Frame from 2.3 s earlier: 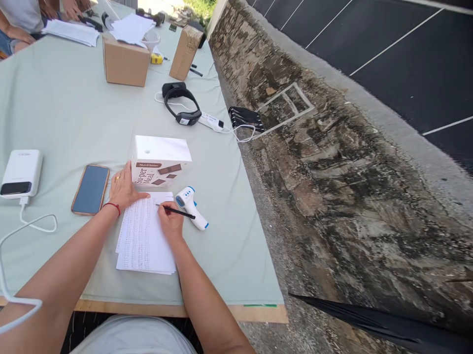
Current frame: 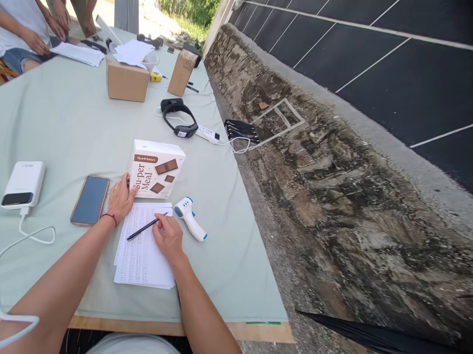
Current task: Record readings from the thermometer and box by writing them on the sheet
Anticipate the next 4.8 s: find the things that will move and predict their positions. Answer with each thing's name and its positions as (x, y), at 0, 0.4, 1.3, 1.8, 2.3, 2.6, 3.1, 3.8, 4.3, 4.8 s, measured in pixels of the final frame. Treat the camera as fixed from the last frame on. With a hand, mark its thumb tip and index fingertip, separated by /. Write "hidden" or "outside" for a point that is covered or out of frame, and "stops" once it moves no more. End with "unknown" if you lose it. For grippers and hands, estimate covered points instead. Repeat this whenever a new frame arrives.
white and blue infrared thermometer: (189, 217) (187, 214) (163, 205) (161, 207) (161, 208) (160, 208) (187, 212) (189, 207) (184, 214) (188, 220)
left hand: (136, 186)/(129, 173) (134, 185)/(131, 175) (134, 184)/(132, 177) (135, 184)/(134, 177) (135, 184)/(134, 177) (135, 184)/(134, 178) (135, 184)/(133, 178) (141, 187)/(132, 176) (138, 188)/(130, 175) (144, 195)/(135, 178)
right hand: (159, 223)/(152, 216) (184, 219)/(194, 210) (158, 212)/(155, 219) (155, 212)/(154, 216) (155, 213)/(154, 215) (155, 212)/(154, 216) (179, 218)/(176, 220) (181, 217)/(186, 211) (180, 222)/(187, 211) (155, 228)/(149, 226)

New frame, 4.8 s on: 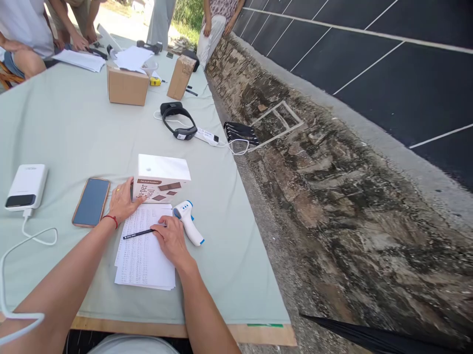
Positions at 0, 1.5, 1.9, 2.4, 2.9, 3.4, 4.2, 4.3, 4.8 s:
black pen: (143, 232) (174, 226) stops
right hand: (156, 230)/(150, 228) (158, 220)/(157, 222) stops

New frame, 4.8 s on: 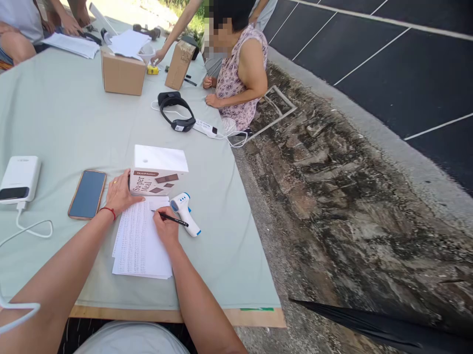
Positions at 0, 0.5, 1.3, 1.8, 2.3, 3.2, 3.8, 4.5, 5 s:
black pen: (171, 218) (171, 218) (171, 219) (171, 219) (174, 218) (173, 218) (149, 232) (139, 234) (139, 234)
white and blue infrared thermometer: (185, 213) (185, 213) (185, 213) (185, 213) (185, 213) (185, 213) (185, 213) (183, 209) (181, 203)
left hand: (142, 198)/(133, 174) (142, 198)/(134, 175) (142, 198)/(133, 174) (142, 198)/(132, 174) (142, 198)/(132, 173) (142, 198)/(133, 175) (139, 192)/(132, 173) (133, 180)/(130, 173) (133, 180)/(131, 173)
right hand: (157, 213)/(157, 215) (157, 212)/(157, 215) (157, 212)/(157, 215) (157, 213)/(157, 216) (160, 212)/(159, 214) (159, 212)/(159, 215) (161, 219)/(152, 214) (178, 217)/(187, 208) (176, 212)/(171, 212)

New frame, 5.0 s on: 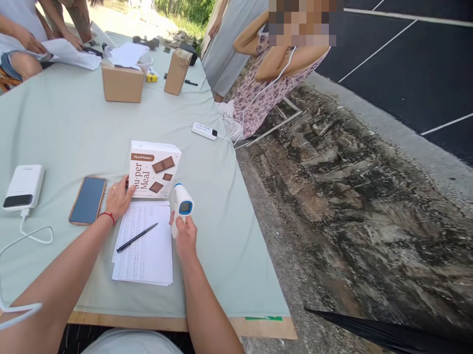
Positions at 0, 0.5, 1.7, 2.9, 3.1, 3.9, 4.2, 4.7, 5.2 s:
black pen: (137, 237) (137, 237) (137, 237) (137, 237) (137, 237) (137, 232) (188, 216) (176, 222) (174, 221)
white and blue infrared thermometer: (180, 207) (164, 208) (162, 208) (176, 211) (184, 210) (189, 218) stops
white Super Meal box with chocolate pictures: (154, 171) (156, 172) (156, 172) (152, 170) (153, 171) (159, 175) (161, 177) stops
left hand: (133, 185)/(131, 178) (136, 186)/(134, 179) (137, 186)/(133, 180) (136, 185)/(132, 178) (136, 185)/(132, 177) (141, 190)/(136, 177) (143, 194)/(137, 179) stops
right hand: (176, 216)/(171, 216) (161, 212)/(158, 214) (159, 213)/(157, 217) (168, 218)/(168, 211) (177, 219)/(183, 211) (155, 230)/(150, 232) (162, 218)/(165, 220) (157, 217)/(158, 218) (156, 217)/(156, 219)

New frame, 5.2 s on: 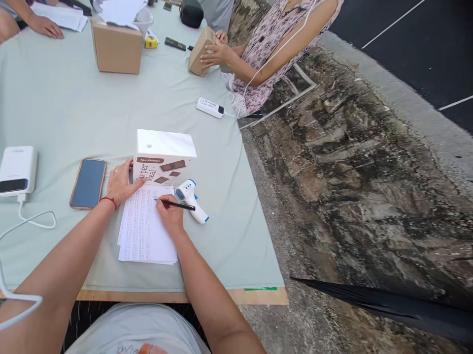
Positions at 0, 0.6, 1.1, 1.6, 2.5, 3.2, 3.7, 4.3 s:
black pen: (176, 204) (176, 203) (176, 203) (179, 205) (178, 204) (180, 209) (145, 215) (141, 210)
white Super Meal box with chocolate pictures: (163, 159) (163, 159) (163, 158) (163, 159) (163, 159) (162, 157) (156, 154) (152, 156)
left hand: (144, 179)/(137, 162) (144, 178)/(137, 162) (144, 179)/(137, 162) (144, 178)/(137, 163) (144, 179)/(138, 163) (146, 176)/(137, 163) (138, 168)/(133, 160) (135, 168)/(130, 162)

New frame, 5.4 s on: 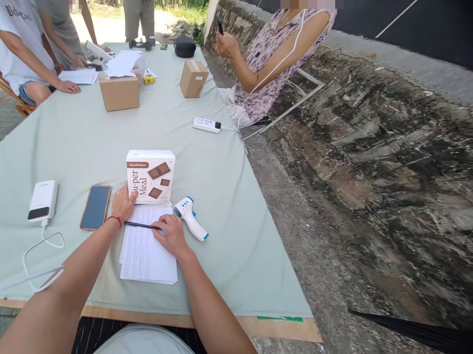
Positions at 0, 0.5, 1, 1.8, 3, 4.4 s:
white and blue infrared thermometer: (189, 217) (189, 217) (189, 217) (185, 211) (183, 211) (155, 211)
right hand: (154, 228)/(151, 227) (153, 229)/(151, 226) (178, 224)/(180, 212) (188, 220)/(192, 211) (187, 220)/(192, 212) (155, 214)/(156, 219)

